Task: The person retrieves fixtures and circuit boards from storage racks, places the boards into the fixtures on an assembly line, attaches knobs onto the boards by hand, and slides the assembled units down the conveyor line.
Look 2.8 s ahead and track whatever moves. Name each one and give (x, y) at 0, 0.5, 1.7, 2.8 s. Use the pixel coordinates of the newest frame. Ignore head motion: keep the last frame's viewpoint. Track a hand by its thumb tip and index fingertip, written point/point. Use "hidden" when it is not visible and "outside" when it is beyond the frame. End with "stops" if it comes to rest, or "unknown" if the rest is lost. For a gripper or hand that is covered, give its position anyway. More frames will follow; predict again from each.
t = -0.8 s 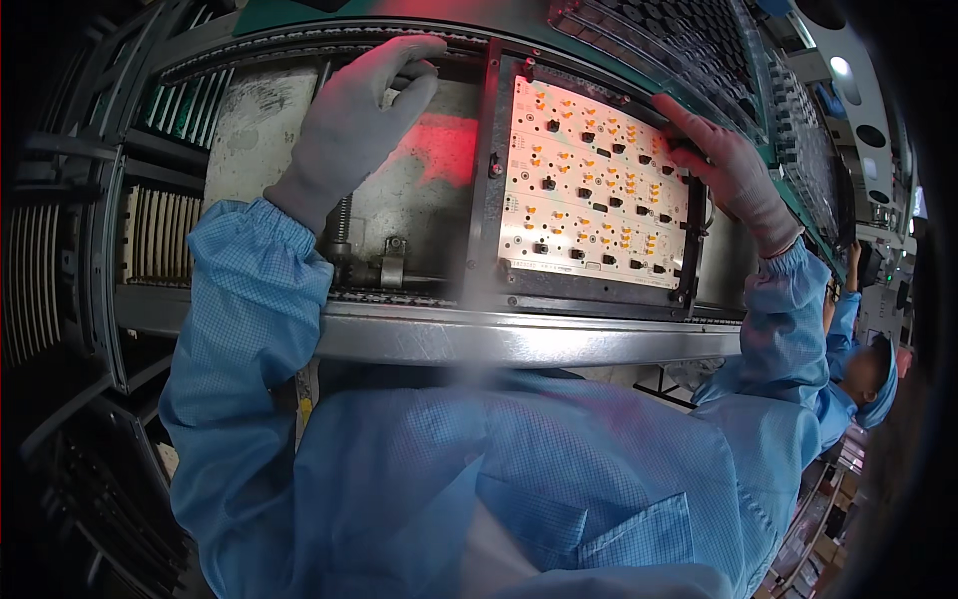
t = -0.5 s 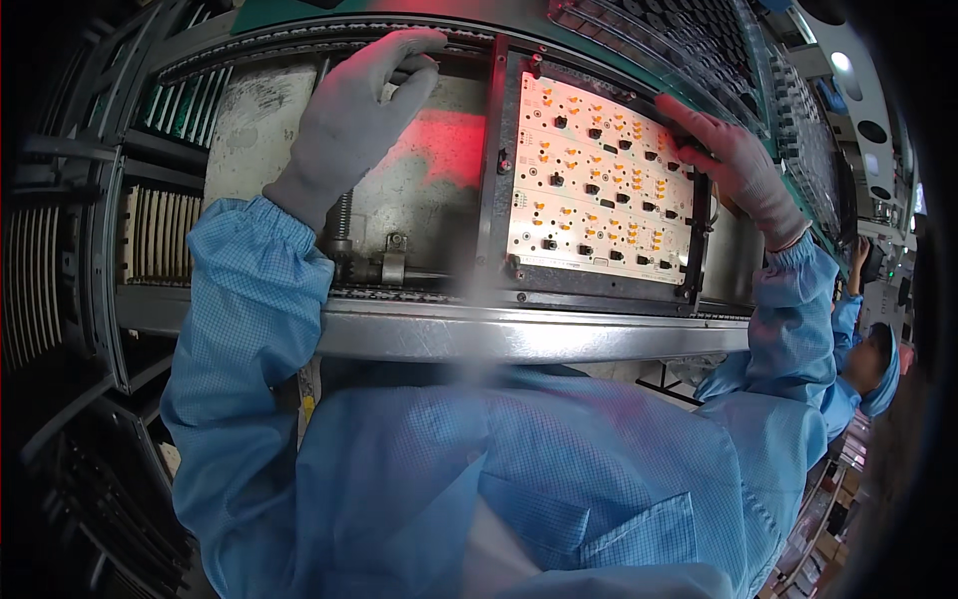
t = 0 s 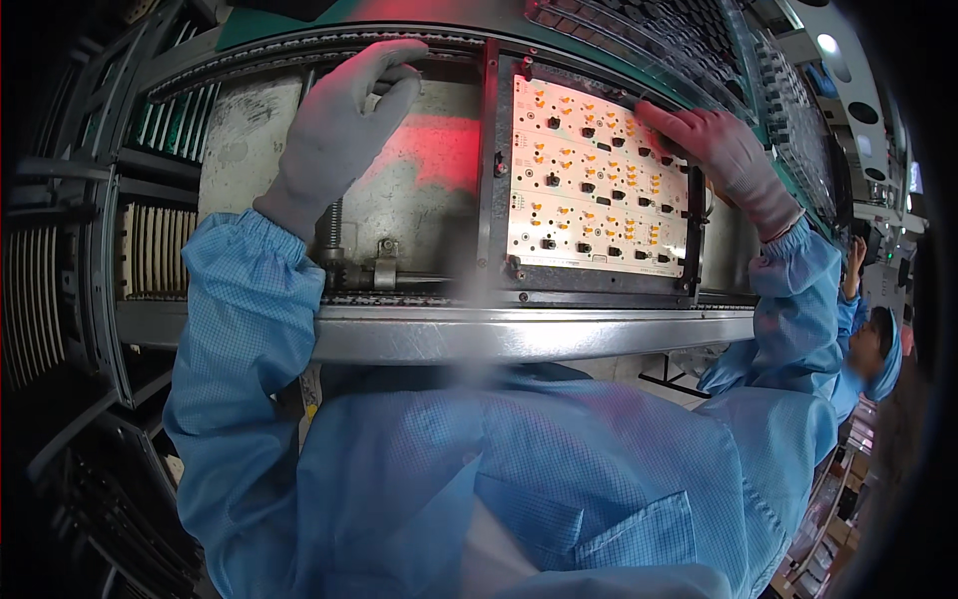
left hand: (414, 85)/(421, 51) (414, 81)/(413, 52) (387, 104)/(395, 73) (558, 156)/(572, 134)
right hand: (682, 144)/(642, 98) (683, 147)/(650, 96) (703, 63)/(709, 58) (695, 104)/(683, 102)

